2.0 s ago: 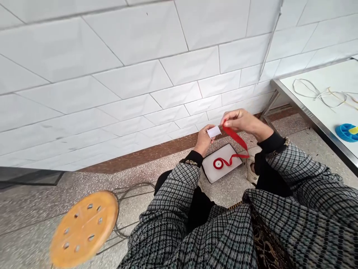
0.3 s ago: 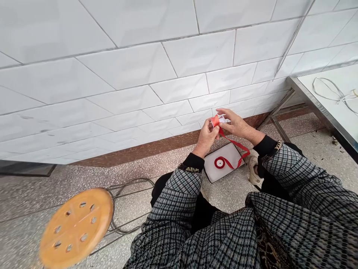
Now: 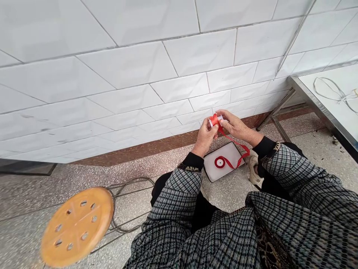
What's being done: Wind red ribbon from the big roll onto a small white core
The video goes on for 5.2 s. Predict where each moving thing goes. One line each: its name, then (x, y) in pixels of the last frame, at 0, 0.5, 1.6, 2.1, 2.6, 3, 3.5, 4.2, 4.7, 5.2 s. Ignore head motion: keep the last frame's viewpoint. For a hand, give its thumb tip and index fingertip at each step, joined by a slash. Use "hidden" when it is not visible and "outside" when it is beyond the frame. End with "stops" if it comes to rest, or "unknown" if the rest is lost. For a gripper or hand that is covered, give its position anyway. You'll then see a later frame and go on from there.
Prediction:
small white core: (216, 120) (217, 124) (217, 122) (218, 123) (218, 123) (216, 121) (219, 122) (221, 125) (220, 129) (218, 126)
red satin ribbon: (233, 140) (239, 141) (224, 145) (222, 151) (219, 148) (216, 139) (216, 146) (213, 141) (212, 145) (213, 148)
left hand: (220, 124)/(216, 121) (218, 126)/(216, 123) (218, 124)/(215, 119) (221, 128)/(216, 120) (219, 126)/(217, 123) (217, 124)/(216, 124) (221, 127)/(217, 127) (221, 131)/(217, 115) (222, 134)/(217, 124) (222, 128)/(218, 125)
right hand: (219, 122)/(214, 113) (219, 131)/(211, 122) (216, 126)/(215, 121) (218, 118)/(219, 121) (219, 115)/(218, 122) (216, 127)/(216, 120) (218, 119)/(220, 123) (220, 116)/(220, 125) (219, 119)/(218, 130) (217, 123)/(219, 125)

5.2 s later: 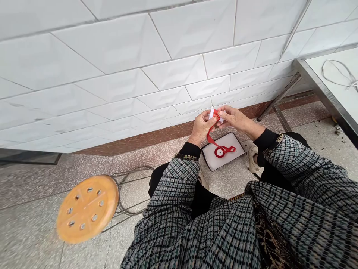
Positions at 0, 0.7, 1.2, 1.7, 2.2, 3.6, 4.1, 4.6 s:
left hand: (219, 117)/(216, 114) (221, 120)/(216, 105) (221, 120)/(217, 116) (222, 118)/(218, 113) (223, 121)/(219, 113) (220, 115)/(215, 112) (220, 118)/(217, 115) (219, 114)/(214, 117)
right hand: (215, 112)/(216, 113) (219, 111)/(218, 114) (218, 111)/(217, 118) (220, 110)/(219, 115) (220, 112)/(218, 118) (218, 105)/(218, 115) (220, 107)/(217, 118) (216, 118)/(218, 111)

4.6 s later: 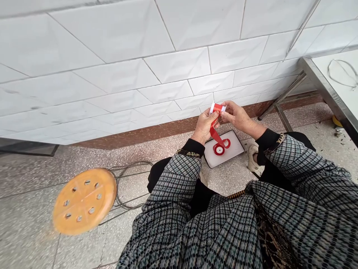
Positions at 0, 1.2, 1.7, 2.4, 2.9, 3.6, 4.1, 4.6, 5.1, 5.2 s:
right hand: (218, 114)/(221, 107) (224, 106)/(221, 110) (218, 116)/(217, 108) (222, 101)/(222, 112) (222, 104)/(219, 116) (218, 113)/(218, 108) (222, 102)/(220, 115) (217, 118)/(217, 107) (218, 110)/(219, 113) (218, 106)/(220, 116)

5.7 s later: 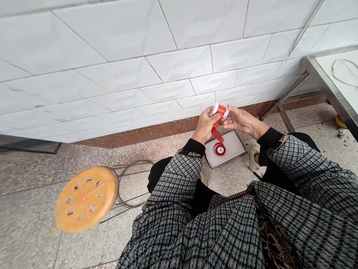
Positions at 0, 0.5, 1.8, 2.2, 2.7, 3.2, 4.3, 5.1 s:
right hand: (225, 104)/(221, 114) (219, 117)/(219, 107) (219, 114)/(219, 109) (219, 116)/(219, 111) (223, 103)/(222, 115) (219, 114)/(221, 111) (225, 102)/(222, 115) (220, 116)/(221, 111)

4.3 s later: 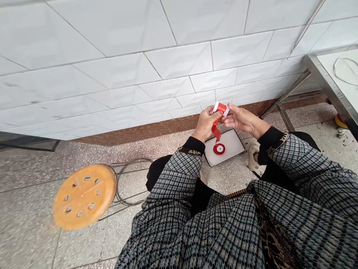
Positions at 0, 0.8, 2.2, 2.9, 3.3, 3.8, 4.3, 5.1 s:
red satin ribbon: (215, 130) (216, 129) (217, 129) (219, 135) (220, 136) (221, 134) (220, 134) (219, 138)
left hand: (226, 111)/(221, 110) (223, 107)/(219, 112) (224, 111)/(222, 116) (222, 108)/(218, 118) (223, 109)/(220, 112) (217, 106)/(217, 118) (216, 105)/(214, 118) (224, 109)/(221, 109)
right hand: (225, 100)/(222, 113) (220, 114)/(221, 109) (219, 108)/(224, 112) (225, 101)/(224, 111) (227, 104)/(223, 110) (223, 107)/(222, 110) (221, 121)/(218, 105) (223, 100)/(223, 112)

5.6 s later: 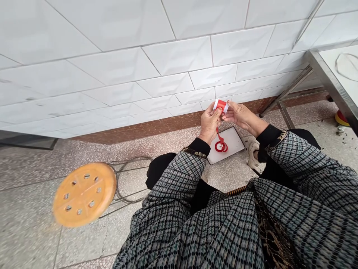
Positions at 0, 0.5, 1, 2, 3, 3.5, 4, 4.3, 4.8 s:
small white core: (222, 105) (219, 107) (220, 103) (219, 106) (222, 106) (219, 106) (218, 106) (217, 108) (207, 108)
red satin ribbon: (219, 135) (217, 131) (216, 130) (216, 129) (218, 133) (218, 131) (217, 130) (214, 131) (208, 131)
left hand: (223, 106)/(220, 103) (221, 105)/(219, 110) (222, 105)/(219, 109) (221, 105)/(218, 111) (225, 108)/(221, 106) (222, 105)/(218, 112) (221, 106)/(217, 110) (220, 110)/(215, 108) (209, 109)/(206, 116)
right hand: (224, 99)/(223, 108) (219, 106)/(220, 109) (218, 104)/(221, 109) (221, 103)/(220, 110) (226, 99)/(222, 108) (220, 104)/(221, 112) (217, 104)/(220, 111) (218, 99)/(219, 111) (209, 112)/(210, 111)

